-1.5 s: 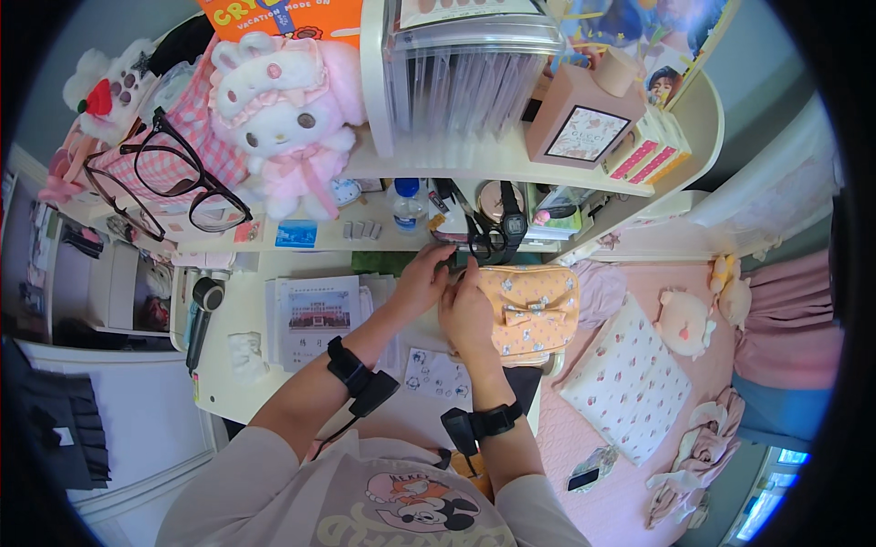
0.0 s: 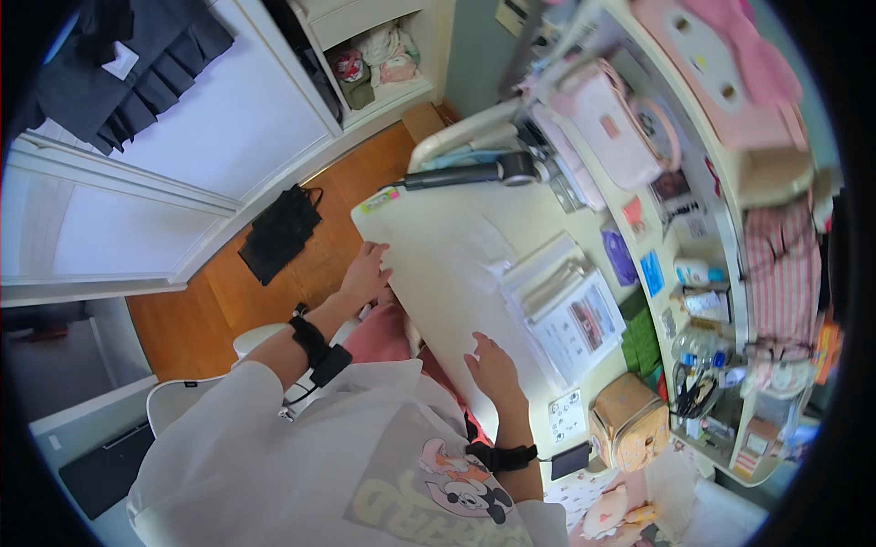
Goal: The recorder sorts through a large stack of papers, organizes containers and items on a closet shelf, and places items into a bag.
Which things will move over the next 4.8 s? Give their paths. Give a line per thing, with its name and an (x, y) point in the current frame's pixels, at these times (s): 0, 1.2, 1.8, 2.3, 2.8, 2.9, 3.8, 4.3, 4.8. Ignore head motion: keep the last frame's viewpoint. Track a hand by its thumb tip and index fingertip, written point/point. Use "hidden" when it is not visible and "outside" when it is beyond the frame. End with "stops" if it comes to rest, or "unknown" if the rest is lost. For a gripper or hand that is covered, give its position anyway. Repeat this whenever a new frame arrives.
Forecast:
green lighter with pink top: (379, 200) (392, 212) (322, 163) (176, 174) (119, 240) (114, 263) (88, 359) (72, 376) (59, 367)
left hand: (390, 274)/(390, 253) (392, 250)/(396, 238) (330, 193)/(338, 200) (165, 181)/(178, 182) (125, 249)/(135, 244) (120, 270)/(130, 263) (104, 405)/(98, 391) (91, 396)/(89, 393) (73, 383)/(72, 379)
right hand: (469, 357)/(478, 335) (397, 221)/(402, 213) (315, 178)/(326, 171) (181, 181)/(184, 172) (116, 239)/(117, 238) (111, 261)/(112, 263) (80, 349)/(87, 367) (70, 375)/(75, 381) (59, 367)/(60, 369)

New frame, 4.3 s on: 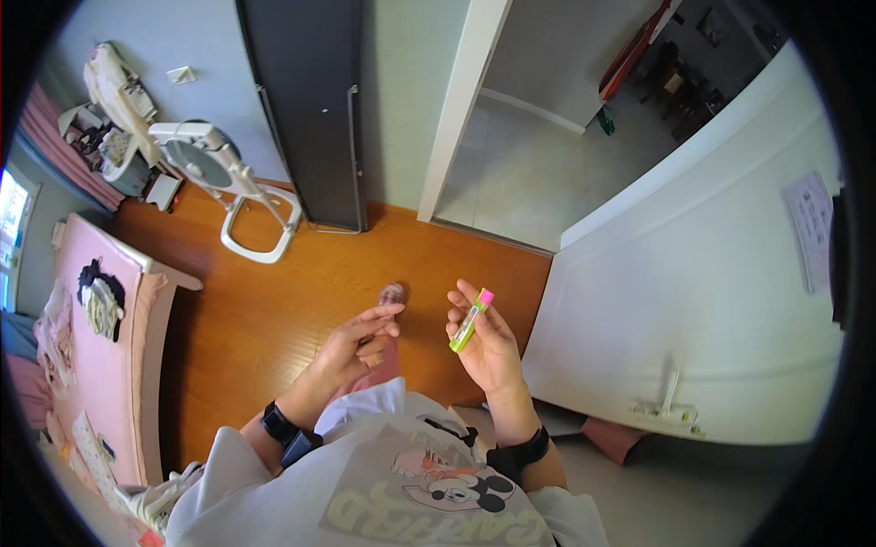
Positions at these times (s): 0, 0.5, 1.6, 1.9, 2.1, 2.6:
green lighter with pink top: (471, 320) (574, 144) (626, 75) (653, 77) (667, 83) (694, 101)
small silver coin: hidden hidden hidden hidden (654, 87) (683, 94)
left hand: (377, 324)/(395, 308) (516, 138)/(525, 140) (611, 78)/(614, 79) (642, 81)/(645, 81) (654, 83)/(657, 85) (682, 90)/(686, 94)
right hand: (485, 311)/(465, 283) (577, 137)/(570, 128) (628, 72)/(626, 77) (656, 75)/(648, 75) (670, 80)/(661, 79) (696, 99)/(689, 98)

